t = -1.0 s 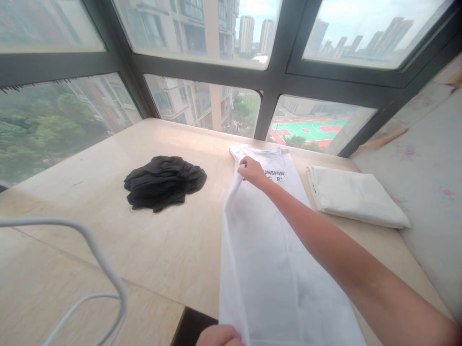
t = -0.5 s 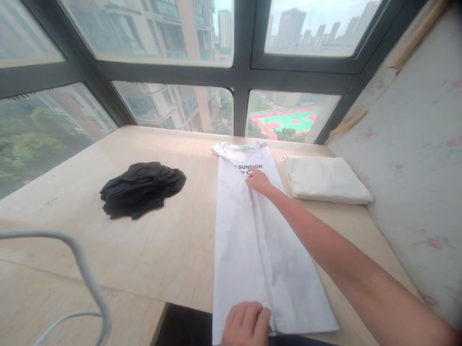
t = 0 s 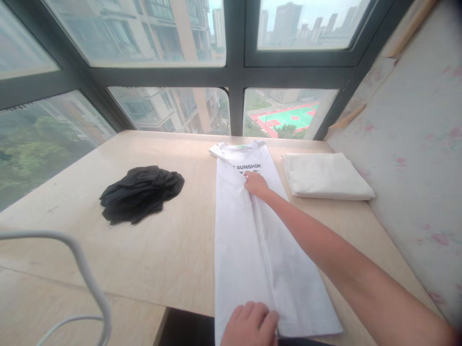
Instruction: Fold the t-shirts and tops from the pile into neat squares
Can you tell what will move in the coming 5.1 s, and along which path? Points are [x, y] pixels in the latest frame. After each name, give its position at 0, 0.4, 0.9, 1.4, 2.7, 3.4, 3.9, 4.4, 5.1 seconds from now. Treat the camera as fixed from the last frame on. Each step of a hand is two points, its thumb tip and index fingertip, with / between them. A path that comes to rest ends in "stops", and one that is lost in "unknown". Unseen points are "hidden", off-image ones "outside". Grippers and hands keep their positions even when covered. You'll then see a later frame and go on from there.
white printed t-shirt: [256, 231] [264, 231] [260, 219] [268, 216] [264, 238] [264, 236] [267, 239] [267, 252] [257, 218]
left hand: [262, 322]/[272, 316] [250, 253]/[251, 232] [257, 255]/[250, 233] [256, 254]/[250, 233] [225, 332]/[213, 318] [266, 342]/[280, 317] outside/[233, 336] outside [235, 208]/[238, 202]
right hand: [249, 183]/[244, 179] [254, 186]/[252, 179] [226, 156]/[226, 147] [237, 152]/[233, 146] outside/[315, 321] [343, 335]/[324, 322] [353, 333]/[334, 325] [362, 323]/[348, 316] [287, 202]/[282, 196]

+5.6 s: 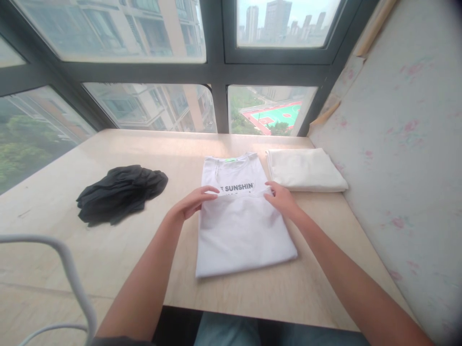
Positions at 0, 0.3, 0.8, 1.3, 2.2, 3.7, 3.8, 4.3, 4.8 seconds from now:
white printed t-shirt: [241, 215] [240, 216] [240, 216] [241, 216] [240, 216] [244, 246] stops
left hand: [217, 197]/[220, 194] [230, 200]/[226, 198] [224, 203]/[232, 197] [224, 202]/[222, 202] [226, 199]/[228, 198] [217, 244]/[211, 224] [213, 251]/[208, 231] [203, 324]/[221, 304] [200, 316]/[205, 309]
right hand: [267, 196]/[265, 185] [254, 197]/[252, 191] [255, 200]/[245, 203] [259, 194]/[255, 193] [262, 192]/[254, 190] [272, 237]/[268, 219] [277, 243]/[273, 224] [303, 305]/[286, 291] [316, 299]/[300, 292]

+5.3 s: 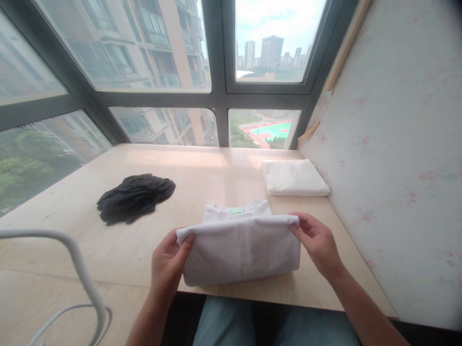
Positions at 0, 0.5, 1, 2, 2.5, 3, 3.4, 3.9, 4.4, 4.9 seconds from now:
white printed t-shirt: [240, 245] [239, 230] [241, 252] [289, 181] [293, 172] [294, 172] stops
left hand: [193, 235]/[191, 233] [207, 222]/[198, 212] [213, 259]/[213, 258] [256, 174]/[256, 169] [271, 180]/[270, 180] [274, 177]/[271, 180] [262, 218]/[265, 216] [231, 246]/[226, 225] [231, 246]/[226, 225] [199, 222]/[193, 210]
right hand: [290, 224]/[287, 216] [268, 216]/[270, 203] [278, 248]/[274, 245] [330, 166]/[325, 166] [320, 180]/[322, 179] [327, 183]/[326, 184] [296, 211]/[294, 215] [244, 243]/[246, 224] [245, 246]/[246, 226] [245, 236]/[245, 221]

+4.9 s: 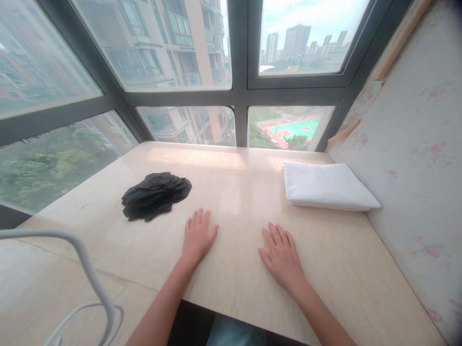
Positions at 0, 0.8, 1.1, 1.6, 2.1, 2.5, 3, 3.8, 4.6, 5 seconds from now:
black sleeveless top: [155, 195] [167, 199] [198, 213] [239, 235] [242, 237] [242, 236] [246, 240] [243, 231] [238, 236] [245, 240]
left hand: [213, 225]/[208, 212] [178, 213]/[173, 205] [208, 237]/[204, 225] [256, 271]/[253, 260] [254, 267]/[244, 241] [247, 254]/[247, 250] [238, 244]/[234, 253] [256, 264]/[260, 248] [193, 246]/[197, 235] [209, 251]/[211, 241]
right hand: [262, 248]/[262, 230] [264, 246]/[263, 231] [264, 245]/[264, 230] [276, 241]/[273, 225] [284, 238]/[282, 230] [283, 238]/[278, 230] [296, 235]/[289, 229] [291, 260]/[286, 250] [281, 263]/[282, 264] [301, 260]/[290, 249]

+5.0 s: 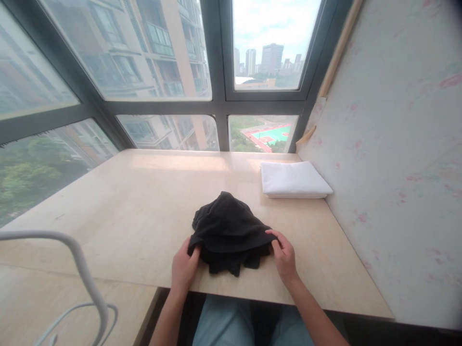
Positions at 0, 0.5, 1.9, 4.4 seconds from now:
black sleeveless top: [230, 234] [224, 240] [226, 241] [184, 149]
right hand: [274, 240]/[266, 233] [274, 238]/[269, 234] [295, 244]/[295, 242] [297, 38]/[296, 52]

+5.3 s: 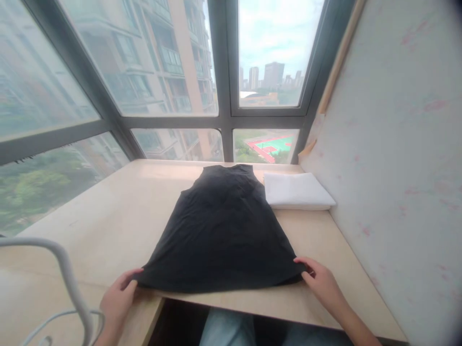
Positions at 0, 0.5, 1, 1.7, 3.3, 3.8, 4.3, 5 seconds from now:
black sleeveless top: [224, 229] [216, 239] [216, 240] [206, 240] [225, 247] [227, 274] [207, 130] [219, 206]
right hand: [304, 273]/[293, 262] [302, 288]/[288, 281] [302, 288]/[289, 278] [269, 282]/[256, 257] [321, 262]/[312, 251] [326, 256]/[318, 246] [308, 77]/[306, 77] [291, 225]/[282, 218]

